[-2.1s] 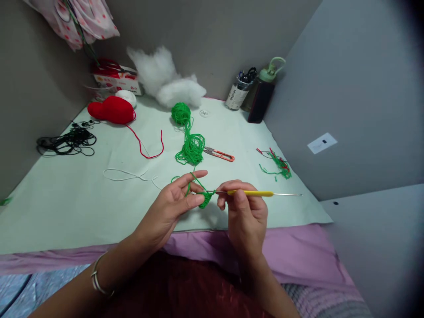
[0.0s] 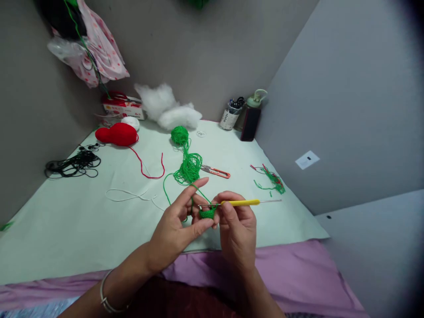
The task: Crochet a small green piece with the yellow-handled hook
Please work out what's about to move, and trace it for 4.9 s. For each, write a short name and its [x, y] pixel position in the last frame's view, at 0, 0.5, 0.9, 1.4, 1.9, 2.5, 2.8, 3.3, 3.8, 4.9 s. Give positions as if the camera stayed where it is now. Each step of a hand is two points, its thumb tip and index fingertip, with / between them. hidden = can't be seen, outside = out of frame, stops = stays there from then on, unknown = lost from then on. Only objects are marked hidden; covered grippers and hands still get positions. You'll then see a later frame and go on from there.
yellow-handled crochet hook: [241, 203] [239, 223] [242, 204] [250, 200] [258, 210] [262, 224] [245, 218] [254, 213] [251, 206] [250, 207]
small green crochet piece: [207, 213] [206, 217] [207, 211] [203, 208] [203, 207] [201, 205] [204, 208] [203, 211] stops
left hand: [214, 218]/[208, 178] [213, 214]/[199, 169] [213, 213]/[205, 174] [211, 212]/[204, 177] [207, 209]/[205, 182] [209, 202]/[207, 182] [213, 207]/[206, 180] [210, 205]/[210, 186] [205, 209]/[207, 191] [209, 209]/[207, 188]
right hand: [223, 199]/[218, 197] [211, 211]/[209, 209] [226, 200]/[218, 202] [238, 196]/[227, 204] [240, 207]/[227, 208] [234, 213]/[222, 210] [218, 210]/[209, 206] [231, 206]/[223, 208] [234, 203]/[223, 207] [236, 204]/[223, 207]

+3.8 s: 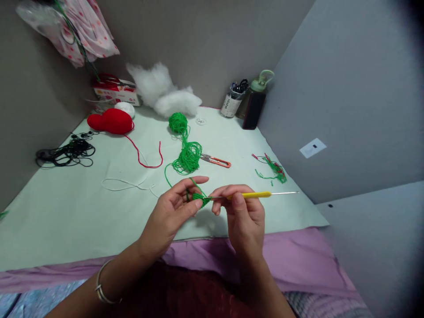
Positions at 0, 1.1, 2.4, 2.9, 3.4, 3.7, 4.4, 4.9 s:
yellow-handled crochet hook: [254, 195] [253, 196] [244, 203] [251, 199] [254, 207] [216, 236] [243, 200] [250, 203]
right hand: [235, 191]/[223, 196] [238, 193]/[224, 196] [222, 195]/[213, 196] [228, 195]/[216, 197] [230, 199]/[218, 200] [208, 208]/[199, 201] [223, 194]/[212, 195] [226, 198]/[213, 199]

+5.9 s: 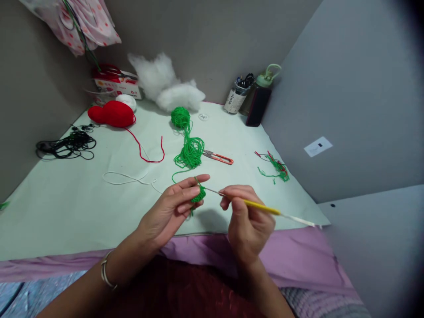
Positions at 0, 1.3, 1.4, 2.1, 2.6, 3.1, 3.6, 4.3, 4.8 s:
yellow-handled crochet hook: [258, 207] [245, 226] [222, 242] [246, 215] [249, 190] [218, 235] [242, 207] [248, 191] [250, 215]
small green crochet piece: [198, 195] [201, 196] [202, 199] [202, 197] [203, 199] [198, 200] [203, 196] [204, 201] [197, 195]
left hand: [207, 188]/[210, 178] [205, 202]/[209, 184] [211, 202]/[208, 177] [207, 189]/[211, 178] [206, 194]/[209, 182] [209, 200]/[207, 177] [212, 197]/[209, 175] [205, 196]/[209, 185] [202, 197]/[206, 185]
right hand: [228, 195]/[220, 191] [216, 209]/[207, 199] [210, 210]/[202, 202] [220, 201]/[212, 194] [234, 187]/[221, 190] [206, 208]/[197, 199] [216, 199]/[206, 194] [234, 187]/[220, 190] [225, 206]/[216, 198]

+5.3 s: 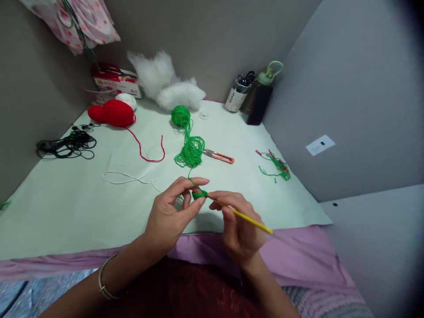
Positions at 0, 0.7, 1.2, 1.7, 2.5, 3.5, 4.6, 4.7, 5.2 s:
yellow-handled crochet hook: [252, 221] [234, 225] [251, 202] [253, 207] [237, 219] [252, 204] [253, 196] [244, 199] [252, 205]
small green crochet piece: [199, 194] [203, 198] [207, 202] [199, 195] [203, 199] [199, 196] [204, 199] [208, 203] [201, 197]
green working yarn strand: [190, 179] [194, 177] [197, 180] [193, 179] [194, 177] [193, 181] [198, 180] [200, 183] [194, 180]
left hand: [205, 198]/[208, 182] [211, 195]/[208, 174] [211, 197]/[213, 181] [203, 197]/[209, 183] [210, 195]/[208, 173] [205, 197]/[208, 184] [209, 194]/[211, 180] [213, 198]/[215, 182] [206, 198]/[208, 183]
right hand: [220, 208]/[210, 200] [211, 204]/[204, 195] [228, 194]/[217, 194] [226, 200]/[216, 195] [211, 201]/[203, 194] [227, 198]/[215, 194] [233, 192]/[222, 193] [226, 192]/[217, 192] [226, 198]/[214, 196]

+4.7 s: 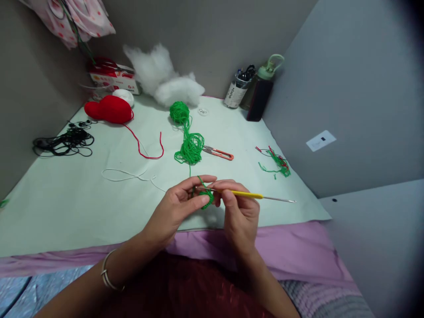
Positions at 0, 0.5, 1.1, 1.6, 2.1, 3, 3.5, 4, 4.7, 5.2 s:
yellow-handled crochet hook: [244, 194] [252, 201] [248, 197] [244, 199] [252, 201] [250, 207] [250, 186] [227, 231] [257, 202] [237, 182]
small green crochet piece: [207, 199] [200, 193] [207, 195] [207, 195] [201, 193] [202, 194] [204, 196] [202, 202] [200, 192] [211, 204]
left hand: [212, 194]/[214, 178] [206, 194]/[207, 179] [214, 193]/[211, 171] [212, 191]/[214, 176] [205, 194]/[208, 181] [209, 188]/[214, 178] [208, 195]/[209, 177] [208, 191]/[207, 171] [207, 187]/[212, 175] [218, 215]/[222, 179]
right hand: [225, 187]/[216, 187] [225, 194]/[213, 191] [221, 192]/[211, 189] [226, 189]/[217, 187] [228, 195]/[216, 192] [224, 196]/[217, 190] [236, 183]/[225, 187] [211, 204]/[202, 195] [230, 192]/[221, 188] [232, 179]/[220, 187]

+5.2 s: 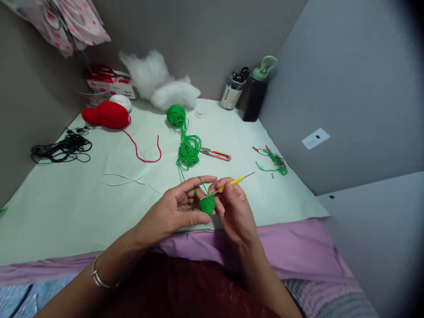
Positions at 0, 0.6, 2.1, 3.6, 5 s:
yellow-handled crochet hook: [233, 183] [237, 188] [247, 198] [255, 196] [248, 191]
small green crochet piece: [207, 205] [206, 200] [202, 195] [200, 200] [207, 201]
green working yarn strand: [200, 180] [197, 179] [192, 176] [192, 178] [196, 180]
left hand: [214, 216]/[218, 180] [211, 201]/[213, 179] [209, 196]/[206, 172] [205, 198]/[206, 180] [209, 200]/[211, 181]
right hand: [227, 180]/[216, 189] [223, 189]/[217, 191] [224, 194]/[219, 194] [231, 195]/[218, 197] [225, 188]/[218, 188]

